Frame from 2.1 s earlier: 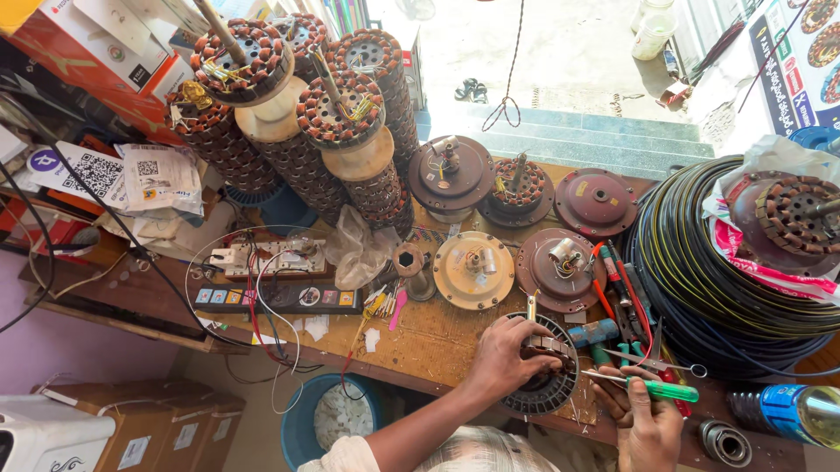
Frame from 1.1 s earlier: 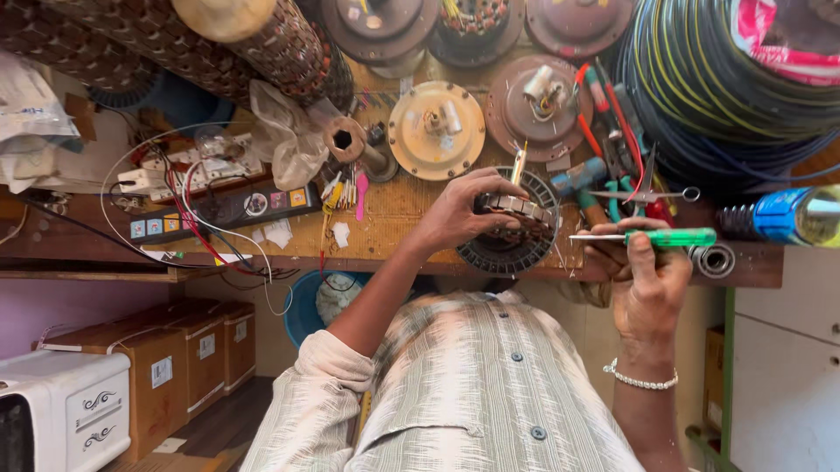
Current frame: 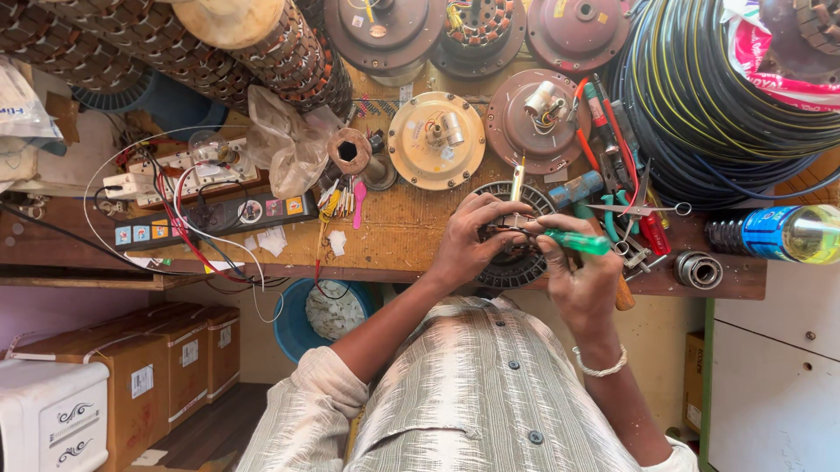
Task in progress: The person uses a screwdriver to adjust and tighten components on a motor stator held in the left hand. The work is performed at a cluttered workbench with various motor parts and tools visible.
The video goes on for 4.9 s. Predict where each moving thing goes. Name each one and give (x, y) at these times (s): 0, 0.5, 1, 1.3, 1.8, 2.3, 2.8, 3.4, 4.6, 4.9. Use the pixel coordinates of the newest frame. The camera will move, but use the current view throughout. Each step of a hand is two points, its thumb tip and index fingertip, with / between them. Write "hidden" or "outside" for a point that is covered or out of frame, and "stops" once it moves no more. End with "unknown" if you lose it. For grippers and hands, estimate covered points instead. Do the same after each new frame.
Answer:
copper-wound motor stator with shaft: (509, 224) (508, 234) (511, 247) (521, 247) (518, 265) (529, 270) (524, 287) (527, 290) (503, 249) (504, 251)
green-handled screwdriver: (567, 239) (581, 258) (613, 258) (658, 270) (728, 280) (708, 268) (679, 237) (672, 239) (609, 217) (590, 225)
left hand: (521, 241)/(526, 208) (524, 243)/(528, 217) (526, 266)/(530, 230) (522, 269)/(536, 231) (521, 275)/(519, 273) (549, 298)/(572, 255) (515, 310)/(590, 285) (533, 308)/(516, 263) (523, 259)/(511, 224) (519, 262)/(513, 220)
right hand: (539, 236)/(544, 219) (552, 250)/(551, 233) (574, 255)/(561, 244) (627, 262)/(613, 248) (710, 266)/(697, 259) (695, 257)/(682, 248) (655, 236)/(641, 227) (649, 242)/(631, 232) (582, 224)/(577, 204) (563, 234)/(561, 216)

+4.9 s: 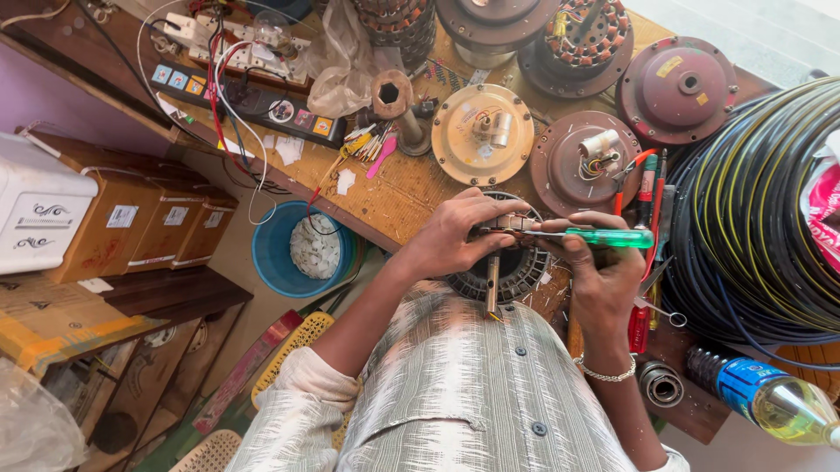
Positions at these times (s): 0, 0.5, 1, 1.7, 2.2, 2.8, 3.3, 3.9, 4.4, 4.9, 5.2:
copper-wound motor stator with shaft: (504, 227) (500, 229) (504, 224) (516, 224) (515, 236) (515, 248) (515, 255) (510, 265) stops
green-handled screwdriver: (596, 236) (577, 242) (581, 241) (604, 252) (645, 261) (643, 258) (637, 256) (629, 257) stops
left hand: (512, 245)/(527, 202) (512, 245)/(523, 209) (513, 235)/(523, 203) (522, 236)/(533, 204) (529, 249)/(531, 221) (510, 270)/(521, 234) (513, 267)/(527, 239) (512, 282)/(520, 256) (513, 284)/(520, 260) (513, 283)/(519, 257) (518, 294)/(513, 255)
right hand: (567, 232)/(573, 217) (544, 240)/(551, 220) (552, 237)/(552, 220) (562, 241)/(565, 229) (618, 251)/(605, 240) (620, 252)/(610, 240) (618, 247)/(607, 240) (611, 248)/(604, 242) stops

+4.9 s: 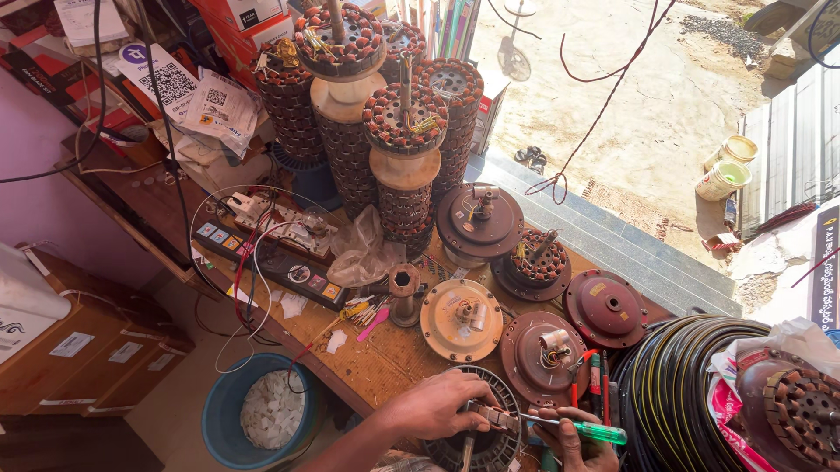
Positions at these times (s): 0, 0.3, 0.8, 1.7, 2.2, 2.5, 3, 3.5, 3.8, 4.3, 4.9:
green-handled screwdriver: (584, 429) (583, 428) (582, 426) (585, 429) (583, 429) (583, 430) (582, 429) (583, 428) (584, 428) (583, 436) (584, 450)
left hand: (487, 432)/(493, 409) (490, 444)/(488, 406) (489, 443)/(489, 402) (488, 446)/(498, 401) (485, 436)/(495, 398) (485, 436)/(496, 397) (484, 433)/(494, 395) stops

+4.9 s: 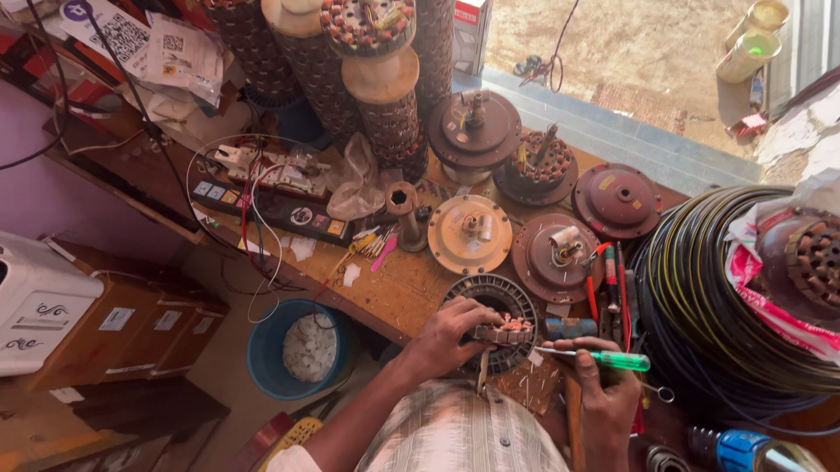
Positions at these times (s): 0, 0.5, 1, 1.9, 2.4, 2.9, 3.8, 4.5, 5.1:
copper-wound motor stator with shaft: (497, 332) (506, 309) (505, 309) (500, 311) (500, 308) (500, 309) (495, 312) (497, 311) (497, 320)
green-handled screwdriver: (602, 358) (593, 350) (573, 345) (554, 344) (541, 356) (554, 351) (559, 349) (547, 355) (547, 361)
left hand: (491, 347)/(502, 318) (499, 335)/(511, 298) (501, 332)/(512, 298) (509, 329)/(510, 303) (504, 326)/(514, 301) (504, 326)/(508, 301) (499, 332)/(513, 304) (506, 331)/(511, 306) (502, 337)/(509, 313)
right hand: (582, 347)/(575, 339) (565, 343)/(575, 329) (542, 342)/(556, 324) (527, 337)/(536, 326) (523, 341)/(532, 333) (534, 341)/(543, 333) (535, 344)/(542, 332) (523, 347)/(531, 338) (520, 358)/(515, 341)

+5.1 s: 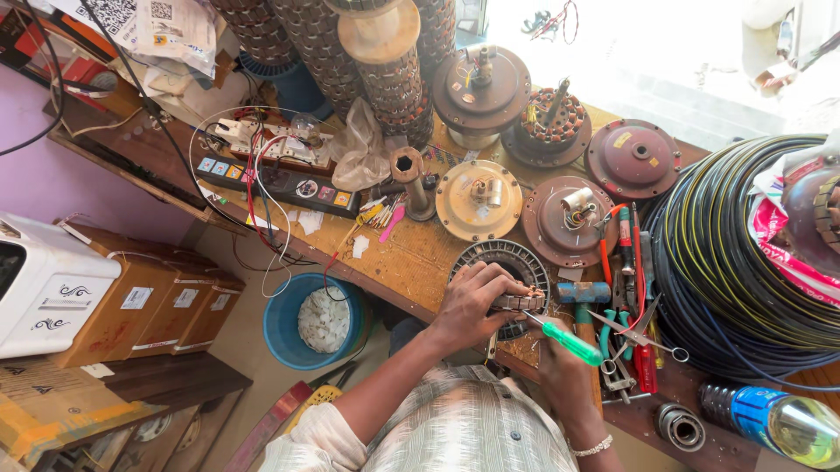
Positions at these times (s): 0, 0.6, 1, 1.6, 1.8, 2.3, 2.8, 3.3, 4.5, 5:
green-handled screwdriver: (564, 338) (590, 354) (553, 369) (647, 362) (659, 336) (587, 334) (579, 332) (564, 342) (573, 331) (571, 334)
right hand: (536, 336)/(530, 320) (623, 330)/(623, 325) (566, 377)/(574, 360) (648, 364)/(653, 357) (658, 341)/(674, 326) (559, 331)/(586, 323) (547, 326)/(566, 319) (539, 331)/(545, 324) (543, 327)/(550, 317) (546, 327)/(549, 318)

